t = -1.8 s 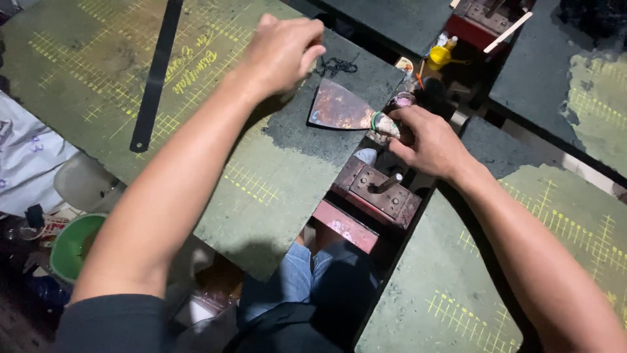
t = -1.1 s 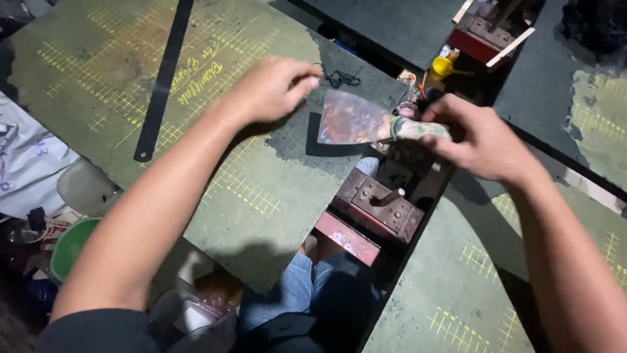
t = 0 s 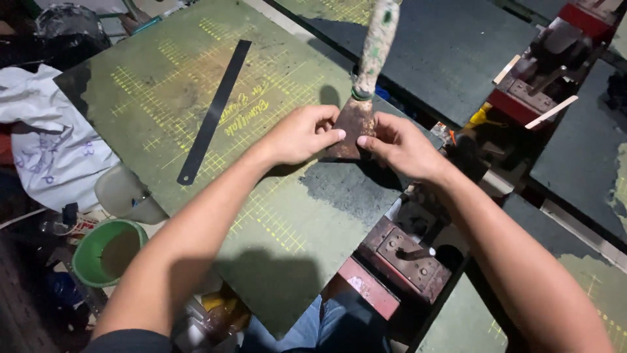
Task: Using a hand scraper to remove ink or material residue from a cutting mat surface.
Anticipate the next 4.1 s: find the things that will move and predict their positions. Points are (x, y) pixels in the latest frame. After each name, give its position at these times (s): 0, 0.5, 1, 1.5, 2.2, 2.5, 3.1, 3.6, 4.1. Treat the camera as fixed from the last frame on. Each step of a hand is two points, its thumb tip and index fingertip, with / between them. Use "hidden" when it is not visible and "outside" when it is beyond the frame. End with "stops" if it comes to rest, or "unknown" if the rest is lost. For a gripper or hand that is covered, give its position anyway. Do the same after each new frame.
rusty hand scraper with paint-stained handle: (362, 93) (328, 92) (312, 104) (319, 106) (334, 99) (341, 110) (322, 277) (313, 281) (326, 258)
left hand: (341, 134)/(339, 132) (320, 133)/(321, 126) (306, 145)/(307, 141) (312, 151)/(318, 148) (322, 147)/(331, 139) (323, 149)/(317, 150) (316, 254)/(321, 244) (309, 262)/(320, 249) (317, 240)/(333, 226)
right hand: (357, 140)/(363, 137) (339, 125)/(339, 130) (328, 132)/(332, 138) (328, 142)/(336, 147) (343, 144)/(346, 149) (343, 152)/(352, 157) (349, 259)/(327, 229) (339, 264)/(331, 241) (350, 243)/(341, 223)

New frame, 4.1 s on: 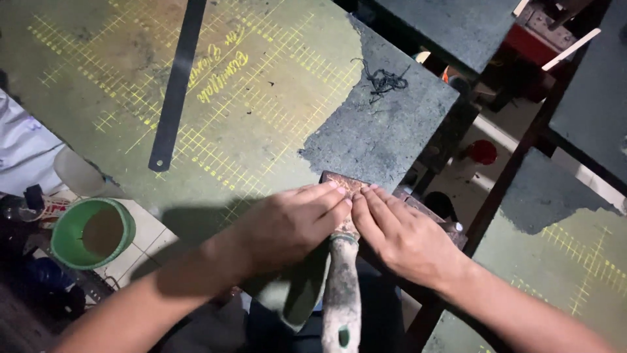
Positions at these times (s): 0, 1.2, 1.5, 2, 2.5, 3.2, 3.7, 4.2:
rusty hand scraper with paint-stained handle: (344, 242) (333, 264) (359, 270) (364, 257) (315, 269) (294, 235) (311, 238) (314, 228)
left hand: (333, 225)/(349, 206) (328, 241)/(341, 221) (350, 244)/(365, 224) (346, 236)/(367, 216) (308, 245)/(324, 228) (282, 209)/(305, 199) (307, 212)/(324, 194) (304, 207)/(323, 192)
right hand: (367, 222)/(356, 200) (357, 237)/(351, 216) (381, 243)/(372, 221) (384, 232)/(375, 212) (343, 247)/(332, 222) (328, 208)/(317, 194) (340, 216)/(331, 195) (342, 207)/(334, 189)

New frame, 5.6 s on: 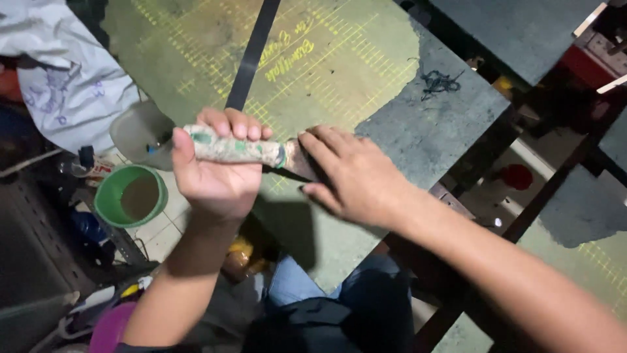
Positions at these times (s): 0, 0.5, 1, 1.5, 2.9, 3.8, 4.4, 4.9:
rusty hand scraper with paint-stained handle: (272, 154) (269, 148) (282, 134) (301, 133) (303, 139) outside (491, 100) (481, 92)
left hand: (181, 135)/(227, 140) (305, 193)/(328, 132) (303, 164)/(319, 128) (317, 161)/(325, 129) (319, 172)/(328, 124) (526, 127)/(514, 101) (447, 126)/(450, 112) (441, 121)/(432, 120)
right hand: (303, 188)/(303, 138) (311, 194)/(314, 133) (409, 163)/(397, 140) (399, 171)/(387, 148) (453, 131)/(445, 122) outside (547, 14)/(528, 34) (484, 54)/(474, 65)

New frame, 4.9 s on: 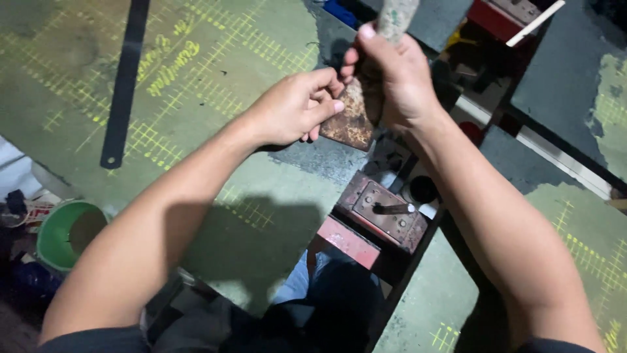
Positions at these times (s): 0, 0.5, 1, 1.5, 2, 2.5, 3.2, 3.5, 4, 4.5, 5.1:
rusty hand scraper with paint-stained handle: (370, 71) (329, 40) (296, 21) (301, 24) (301, 29) (297, 1) (307, 18) (310, 22) (314, 26) (303, 21) (306, 31)
left hand: (341, 107)/(331, 108) (316, 77)/(305, 80) (278, 62)/(271, 64) (287, 71)/(284, 67) (285, 72)/(290, 61) (285, 52)/(284, 50) (288, 68)/(298, 54) (288, 71)/(298, 57) (290, 74)/(301, 60) (290, 70)/(293, 68) (287, 75)/(294, 61)
right hand: (360, 29)/(356, 42) outside (302, 72)/(296, 68) (307, 70)/(313, 77) (305, 69)/(309, 71) (308, 55)/(320, 65) (304, 54)/(314, 65) (309, 61)/(321, 70) (309, 65)/(322, 73) (308, 67)/(310, 73) (309, 73)/(320, 80)

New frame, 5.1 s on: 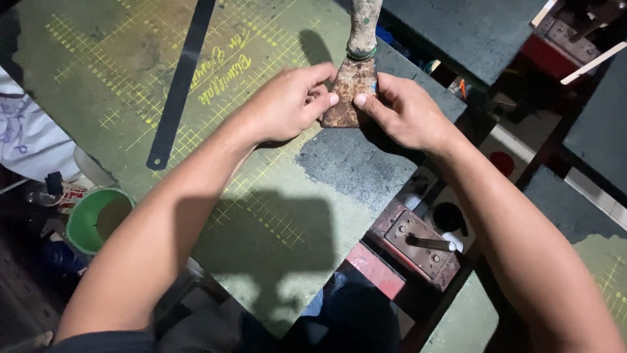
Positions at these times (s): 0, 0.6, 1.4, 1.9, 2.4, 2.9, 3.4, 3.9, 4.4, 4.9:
left hand: (336, 98)/(344, 84) (342, 97)/(349, 86) (340, 95)/(347, 89) (336, 102)/(345, 93) (332, 99)/(346, 85) (327, 101)/(337, 100) (333, 98)/(343, 89) (324, 106)/(323, 111) (336, 96)/(334, 105) (328, 100)/(313, 108)
right hand: (357, 97)/(367, 104) (359, 95)/(359, 98) (360, 94)/(359, 99) (357, 103)/(360, 106) (350, 88)/(356, 102) (345, 103)/(358, 110) (352, 96)/(359, 109) (349, 104)/(361, 112) (360, 97)/(354, 97) (346, 102)/(362, 116)

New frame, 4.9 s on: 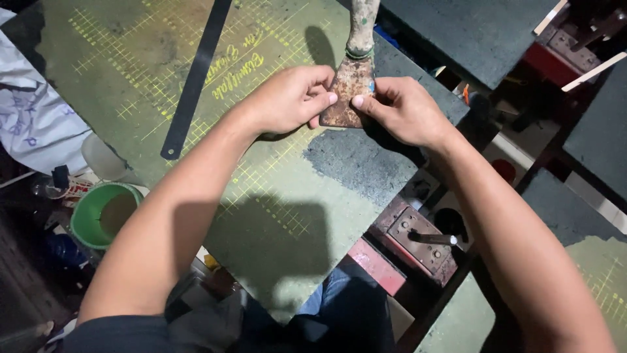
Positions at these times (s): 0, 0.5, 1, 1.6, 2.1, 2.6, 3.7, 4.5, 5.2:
rusty hand scraper with paint-stained handle: (359, 56) (353, 63) (361, 53) (351, 66) (348, 64) (354, 59) (378, 49) (354, 70) (347, 55)
left hand: (336, 98)/(322, 104) (332, 106)/(332, 109) (335, 96)/(334, 97) (322, 108)/(318, 116) (325, 108)/(323, 121) (332, 103)/(324, 109) (350, 91)/(340, 104) (331, 113)/(317, 117) (328, 103)/(322, 107)
right hand: (353, 100)/(368, 114) (349, 107)/(356, 114) (362, 100)/(372, 112) (347, 107)/(358, 115) (344, 109)/(356, 119) (355, 104)/(364, 117) (373, 98)/(366, 100) (350, 111)/(365, 123) (347, 100)/(349, 106)

